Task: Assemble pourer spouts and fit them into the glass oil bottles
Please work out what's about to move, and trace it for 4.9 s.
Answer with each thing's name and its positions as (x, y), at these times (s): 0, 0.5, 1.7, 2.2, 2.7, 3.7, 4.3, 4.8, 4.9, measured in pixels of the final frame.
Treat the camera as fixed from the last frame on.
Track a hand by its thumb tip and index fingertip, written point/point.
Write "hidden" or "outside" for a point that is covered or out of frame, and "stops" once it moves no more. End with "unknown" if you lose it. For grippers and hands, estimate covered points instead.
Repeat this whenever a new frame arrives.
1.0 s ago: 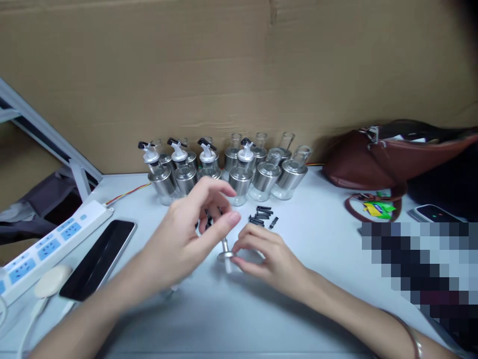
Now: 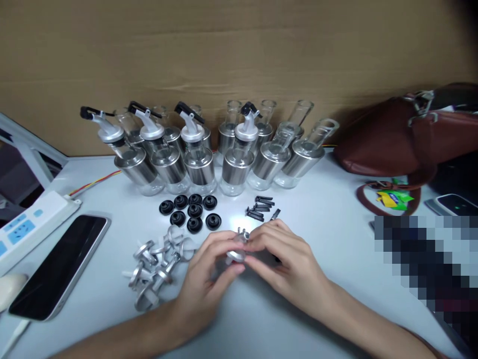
silver pourer spout body: (238, 251) (242, 258) (245, 250) (245, 250) (247, 252) (254, 264) (255, 268) (271, 244) (271, 242)
small black spout cap: hidden hidden (267, 236) (267, 232) (260, 235) (269, 246) hidden hidden hidden
left hand: (241, 266)/(245, 248) (249, 274)/(258, 262) (248, 272)/(257, 257) (246, 272)/(256, 256) (246, 271)/(242, 242) (252, 287)/(254, 252) (239, 279)/(255, 255) (231, 267)/(240, 236) (229, 266)/(240, 237)
right hand: (244, 252)/(246, 256) (250, 237)/(246, 244) (269, 230)/(266, 241) (272, 233)/(267, 238) (265, 235)/(260, 238) (269, 240)/(249, 248) (269, 261)/(259, 254) (281, 230)/(277, 233) (278, 229)/(277, 232)

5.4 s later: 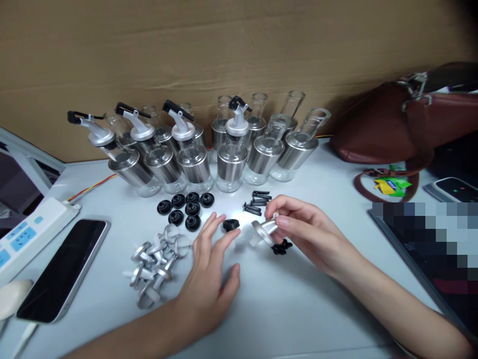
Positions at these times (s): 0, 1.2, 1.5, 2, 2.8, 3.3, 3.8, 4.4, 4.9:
silver pourer spout body: (264, 232) (251, 254) (250, 249) (252, 255) (248, 256) (236, 272) (236, 266) (247, 249) (242, 248)
black ribbed rubber stopper: (231, 225) (238, 268) (233, 249) (238, 257) (235, 256) (234, 259) (233, 254) (241, 248) (241, 251)
left hand: (228, 262)/(241, 234) (233, 278)/(242, 263) (231, 259)/(229, 245) (235, 266)/(234, 262) (236, 264)/(235, 258) (249, 287)/(242, 244) (246, 271)/(235, 242) (234, 255)/(239, 248) (234, 257)/(231, 236)
right hand: (270, 219)/(266, 220) (252, 245)/(253, 249) (253, 250)/(253, 249) (249, 256)/(260, 257) (245, 258)/(254, 260) (239, 276)/(244, 271) (246, 263)/(236, 248) (253, 249)/(237, 242) (246, 258)/(234, 243)

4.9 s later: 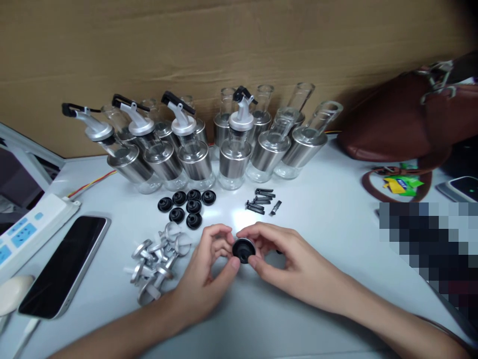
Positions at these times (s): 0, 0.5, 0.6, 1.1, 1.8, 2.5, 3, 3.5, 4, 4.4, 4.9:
silver pourer spout body: (244, 248) (240, 258) (238, 266) (240, 270) (239, 271) (239, 244) (239, 237) (238, 240) (237, 246) (247, 250) (247, 253)
small black spout cap: hidden hidden hidden hidden hidden hidden (234, 216) (227, 221) (232, 224) (244, 229) (243, 231)
black ribbed rubber stopper: (243, 251) (239, 262) (237, 271) (240, 275) (239, 276) (239, 249) (239, 253) (239, 255) (234, 259) (242, 262) (243, 265)
black plastic spout lever: (276, 208) (276, 208) (276, 208) (276, 208) (276, 208) (276, 208) (276, 208) (274, 209) (272, 210) (259, 227) (251, 231)
left hand: (236, 257)/(233, 236) (241, 269)/(239, 242) (242, 275)/(242, 247) (238, 282)/(247, 250) (232, 288)/(241, 271) (236, 261)/(232, 239) (240, 257)/(243, 240) (239, 263)/(248, 245) (236, 267)/(243, 246) (243, 264)/(257, 258) (246, 269)/(257, 257)
right hand: (249, 258)/(236, 243) (245, 268)/(235, 254) (243, 278)/(234, 261) (248, 288)/(240, 271) (253, 298)/(250, 282) (244, 252)/(235, 242) (245, 251)/(241, 247) (273, 218)/(262, 220) (280, 209)/(275, 216) (262, 218)/(257, 227) (255, 224)/(256, 231)

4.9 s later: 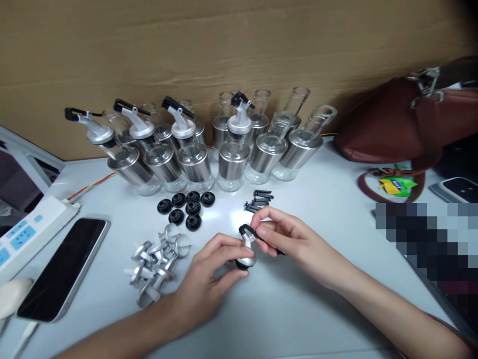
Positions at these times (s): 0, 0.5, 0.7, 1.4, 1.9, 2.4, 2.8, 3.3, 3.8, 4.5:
silver pourer spout body: (246, 253) (246, 254) (247, 257) (255, 273) (254, 275) (252, 275) (251, 277) (252, 275) (251, 271) (245, 277)
black ribbed rubber stopper: (243, 265) (243, 267) (244, 270) (249, 288) (247, 288) (247, 289) (248, 292) (249, 289) (247, 285) hidden
black plastic spout lever: (250, 231) (254, 235) (253, 237) (262, 253) (263, 257) (258, 255) (252, 251) (254, 251) (254, 246) (243, 263)
left hand: (246, 270)/(256, 257) (246, 270)/(254, 256) (245, 274)/(252, 261) (251, 293)/(260, 278) (251, 296)/(262, 280) (248, 294)/(258, 277) (251, 297)/(257, 273) (250, 293)/(256, 279) (249, 287)/(256, 274) (237, 263)/(246, 256)
right hand: (254, 225)/(255, 232) (255, 227)/(260, 237) (256, 234)/(254, 238) (264, 252)/(239, 258) (267, 260)/(239, 264) (259, 256)/(238, 263) (255, 263)/(239, 268) (254, 265)/(241, 269) (254, 261)/(242, 264) (242, 277)/(244, 285)

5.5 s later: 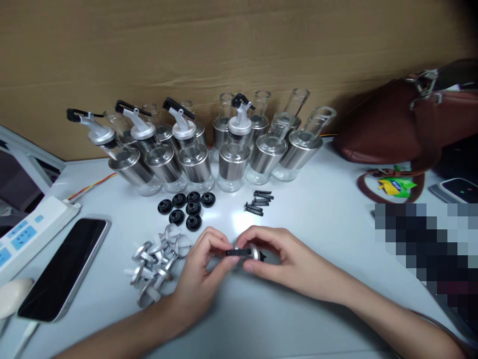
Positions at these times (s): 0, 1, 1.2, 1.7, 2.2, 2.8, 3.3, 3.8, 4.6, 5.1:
silver pourer spout body: (252, 253) (260, 258) (262, 263) (263, 249) (266, 247) (266, 245) (265, 250) (266, 252) (262, 253) (264, 258)
black ribbed rubber stopper: (262, 256) (271, 262) (274, 267) hidden hidden (280, 249) (279, 254) (280, 255) (273, 257) (279, 265)
black plastic spout lever: (238, 252) (241, 262) (244, 264) (243, 255) (243, 246) (239, 245) (238, 249) (241, 246) (240, 248) (247, 258)
left hand: (236, 253)/(230, 255) (252, 275)/(231, 268) (251, 273)/(231, 270) (248, 272)/(241, 258) (239, 254)/(238, 260) (236, 247)/(236, 251) (239, 256)/(234, 252) (235, 254)/(233, 251) (239, 256)/(233, 251) (246, 265)/(241, 266)
right hand: (241, 264)/(238, 256) (241, 262)/(246, 265) (239, 274)/(242, 268) (243, 243)/(254, 262) (244, 241)/(252, 253) (244, 246)/(241, 242) (244, 253)/(240, 246) (247, 259)/(241, 245) (248, 256)/(237, 235) (247, 264)/(237, 238)

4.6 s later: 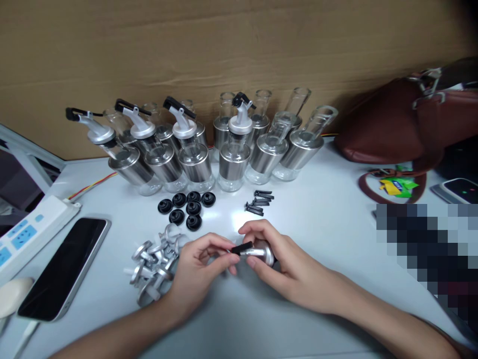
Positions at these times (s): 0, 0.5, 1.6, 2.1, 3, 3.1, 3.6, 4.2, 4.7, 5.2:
silver pourer spout body: (262, 253) (265, 258) (264, 260) (265, 262) (265, 260) (266, 260) (260, 271) (259, 255) (296, 226) (307, 79)
black ribbed rubber stopper: (274, 257) (279, 265) hidden hidden hidden hidden (269, 282) (265, 269) (298, 242) (298, 94)
black plastic spout lever: (240, 248) (247, 258) (246, 266) (245, 268) (246, 254) (247, 252) (245, 249) (249, 228) (298, 193) (337, 47)
left hand: (239, 256)/(234, 251) (246, 265)/(241, 266) (246, 268)/(247, 273) (246, 271)/(248, 281) (248, 270)/(242, 253) (246, 268)/(240, 253) (236, 255)/(238, 247) (228, 243)/(230, 239) (234, 244)/(232, 244) (236, 247)/(236, 247)
right hand: (248, 256)/(237, 235) (247, 265)/(237, 238) (250, 259)/(242, 245) (250, 261)/(241, 246) (252, 235)/(248, 243) (250, 233)/(248, 242) (251, 236)/(246, 250) (259, 237)/(250, 260) (308, 207)/(290, 233) (325, 55)/(307, 70)

